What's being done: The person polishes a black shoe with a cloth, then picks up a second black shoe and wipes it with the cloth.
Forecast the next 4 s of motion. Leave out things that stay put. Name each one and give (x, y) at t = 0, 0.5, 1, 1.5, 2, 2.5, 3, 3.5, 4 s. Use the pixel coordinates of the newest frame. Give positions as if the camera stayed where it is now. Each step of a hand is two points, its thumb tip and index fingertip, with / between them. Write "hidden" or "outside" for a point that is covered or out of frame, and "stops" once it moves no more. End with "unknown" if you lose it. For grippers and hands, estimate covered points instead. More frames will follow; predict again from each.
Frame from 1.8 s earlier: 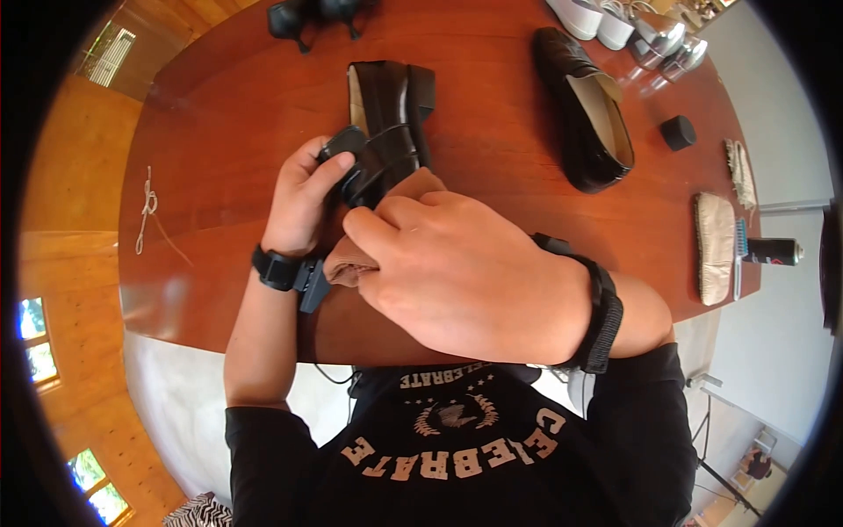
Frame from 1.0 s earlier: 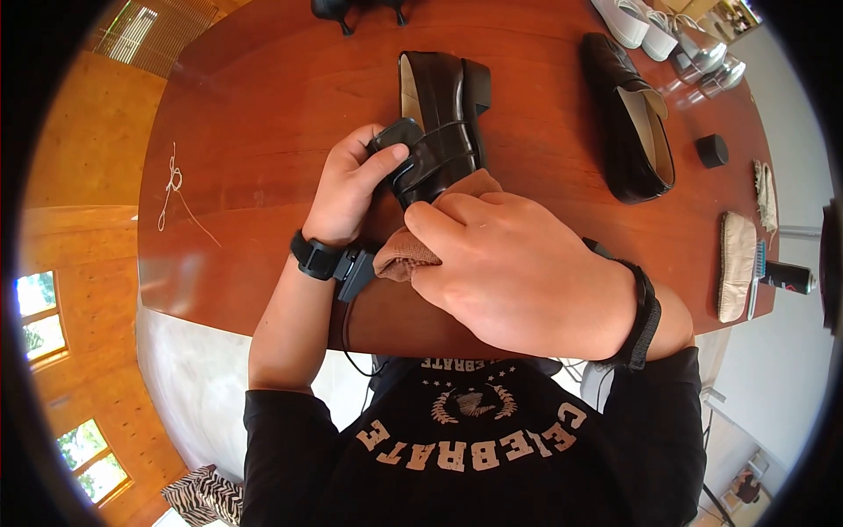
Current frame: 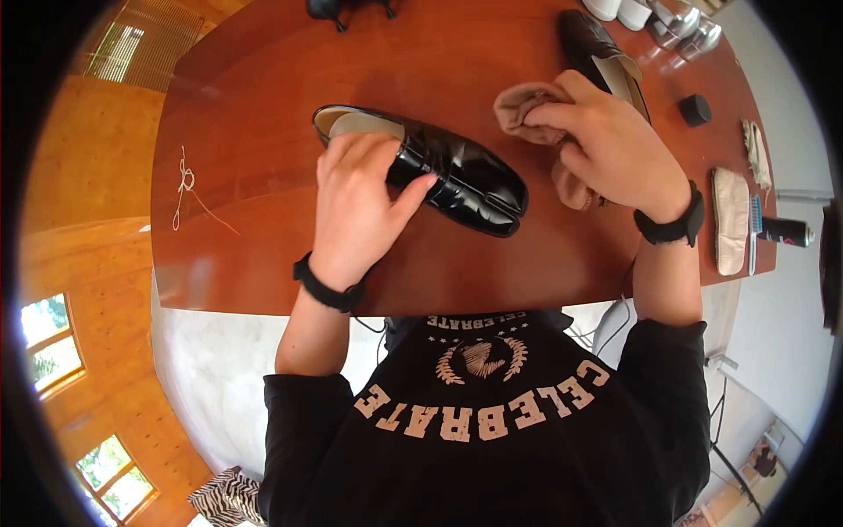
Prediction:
black leather loafer: (424, 161) (429, 182) (433, 184) (437, 181) (439, 181) (435, 179) (435, 177) (434, 160) (416, 150)
brown polishing cloth: (548, 132) (544, 141) (496, 145) (501, 141) (513, 138) (494, 161) (492, 161) (515, 148) (518, 140)
left hand: (425, 175)/(403, 157) (426, 233)/(408, 214) (386, 234)/(377, 200) (396, 233)/(382, 207) (396, 230)/(381, 209) (397, 231)/(380, 211) (399, 231)/(382, 211) (410, 222)/(389, 206) (386, 201)/(356, 190)
right hand: (575, 142)/(543, 121) (555, 146)/(537, 97) (523, 168)/(486, 131) (526, 159)/(493, 123) (535, 156)/(505, 119) (519, 178)/(485, 153) (521, 174)/(477, 131) (539, 159)/(502, 117) (544, 157)/(509, 109)

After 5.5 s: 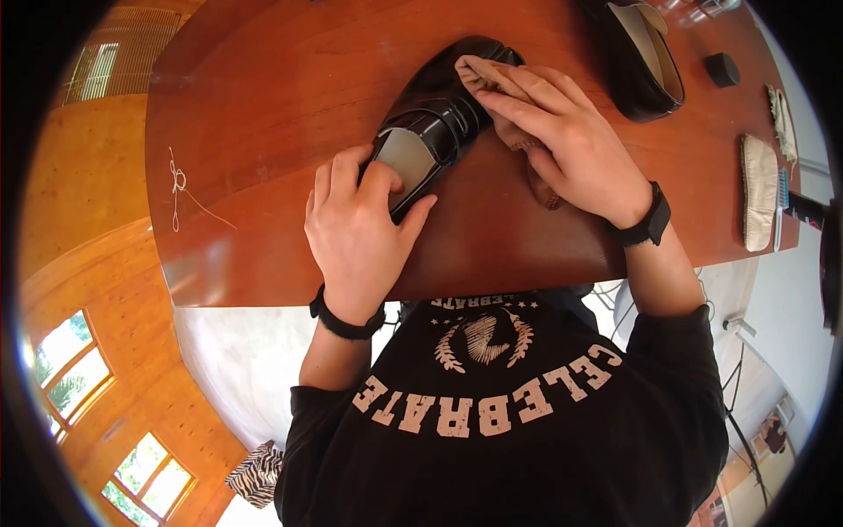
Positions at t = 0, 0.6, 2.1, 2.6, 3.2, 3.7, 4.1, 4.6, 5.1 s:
black leather loafer: (429, 129) (434, 137) (440, 147) (439, 145) (440, 144) (441, 144) (437, 135) (431, 130) (433, 129)
brown polishing cloth: (510, 124) (533, 112) (526, 120) (544, 110) (545, 114) (537, 112) (542, 110) (531, 115) (541, 114)
left hand: (413, 202)/(388, 192) (404, 211)/(380, 198) stops
right hand: (539, 133)/(493, 88) (552, 118)/(511, 77) (545, 124)/(507, 88) (559, 120)/(525, 77) (554, 118)/(526, 77) (544, 114)/(513, 81) (553, 116)/(517, 77) (554, 124)/(509, 83) (559, 123)/(526, 75)

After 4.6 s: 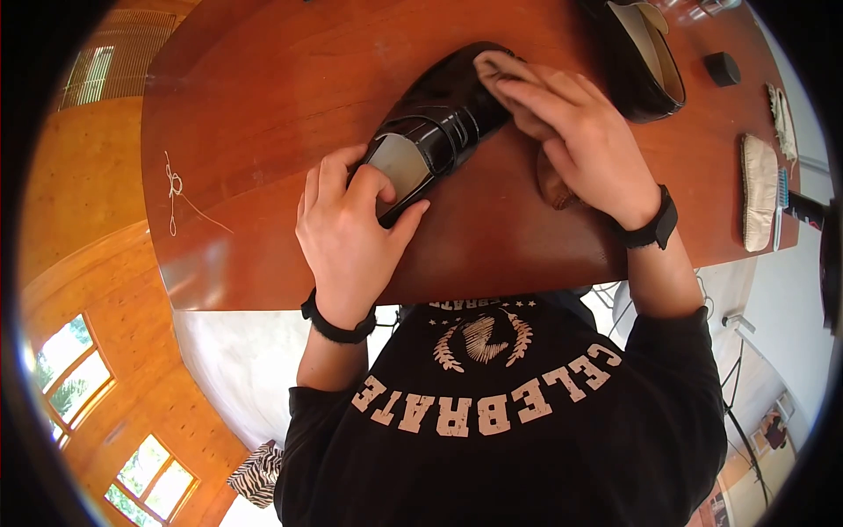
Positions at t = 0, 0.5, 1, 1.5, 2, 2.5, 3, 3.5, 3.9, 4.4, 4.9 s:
black leather loafer: (427, 134) (429, 133) (428, 133) (427, 131) (428, 130) (428, 135) (428, 126) (430, 129) (414, 130) (389, 132) (379, 131)
brown polishing cloth: (529, 119) (540, 117) (531, 126) (521, 143) (537, 122) (542, 123) (544, 124) (545, 91) (527, 95) (508, 109) (508, 111)
left hand: (404, 206)/(376, 200) (409, 206)/(382, 201) (409, 206)/(382, 200) (404, 206)/(376, 200) (404, 203)/(377, 201) (405, 206)/(378, 201) (380, 186)/(367, 191) (381, 186)/(369, 190) (425, 219)/(396, 198) (408, 214)/(385, 186) (414, 214)/(391, 191)
right hand: (553, 128)/(507, 86) (557, 125)/(524, 77) (542, 134)/(514, 92) (529, 148)/(499, 114) (541, 128)/(523, 85) (543, 128)/(525, 86) (549, 131)/(521, 80) (559, 112)/(544, 55) (538, 137)/(508, 85) (525, 155)/(490, 108) (525, 147)/(490, 103)

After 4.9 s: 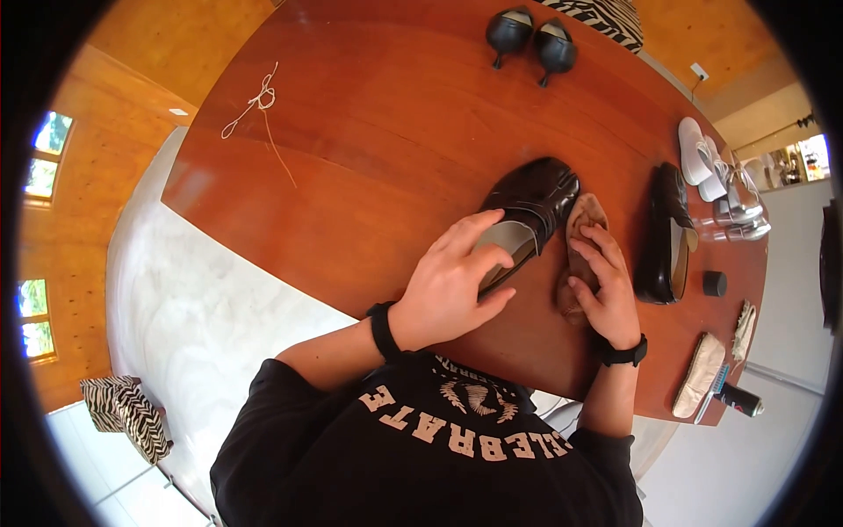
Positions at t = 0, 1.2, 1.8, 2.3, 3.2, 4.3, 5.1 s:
black leather loafer: (522, 221) (551, 208) (558, 211) (547, 206) (540, 198) (530, 211) (534, 207)
brown polishing cloth: (581, 256) (590, 255) (592, 257) (592, 254) hidden hidden (571, 157)
left hand: (502, 288)/(505, 265) (527, 272)/(534, 250) (524, 283)/(535, 262) (528, 287)/(543, 247) (532, 285)/(531, 256) (531, 287)/(511, 269) (529, 290)/(510, 273)
right hand: (576, 283)/(576, 245) (583, 274)/(581, 243) (582, 274)/(581, 245) (591, 271)/(586, 232) (545, 125)/(550, 121) (531, 146)/(548, 144) (570, 123)/(579, 141)

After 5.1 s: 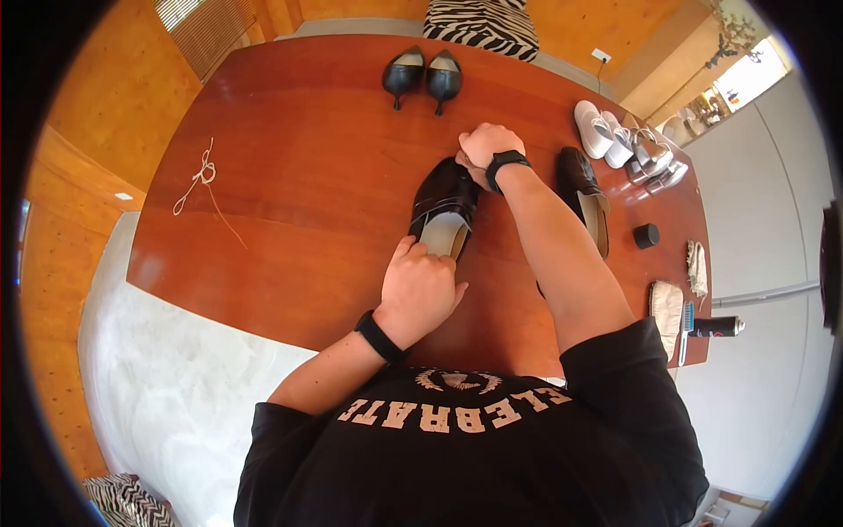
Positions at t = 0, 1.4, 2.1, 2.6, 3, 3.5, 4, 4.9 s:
black leather loafer: (444, 217) (406, 227) (413, 234) (411, 233) (411, 227) (410, 228) (408, 223) (425, 226)
brown polishing cloth: (472, 169) (556, 298) (556, 298) (556, 298) (556, 298) (547, 292) (548, 287) (497, 221)
left hand: (459, 287)/(438, 277) (417, 305)/(399, 298) (384, 318)/(381, 303) (402, 312)/(392, 304) (411, 302)/(394, 300) (413, 302)/(398, 303) (423, 308)/(397, 299) (449, 304)/(428, 302)
right hand: (464, 140)/(478, 153) (596, 308)/(601, 304) (679, 376)/(660, 401) (658, 327)/(646, 354) (560, 292)/(573, 308) (533, 299)/(540, 299) (539, 300)/(553, 277) (509, 236)/(498, 189)

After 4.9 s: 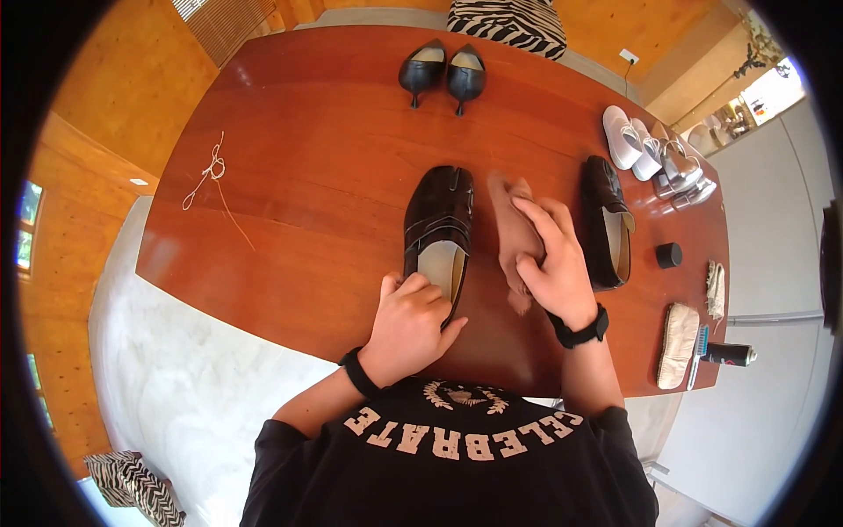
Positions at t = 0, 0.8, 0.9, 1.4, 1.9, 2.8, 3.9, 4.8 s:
brown polishing cloth: (515, 240) (464, 213) (465, 214) (467, 195) (487, 236) (482, 251) (478, 289) (481, 310)
right hand: (527, 257)/(519, 205) (482, 268)/(461, 206) (481, 272)/(462, 207) (487, 251)/(467, 195) (492, 281)/(482, 236) (479, 302)/(483, 289) (488, 300)/(483, 292) (478, 284)/(479, 275)

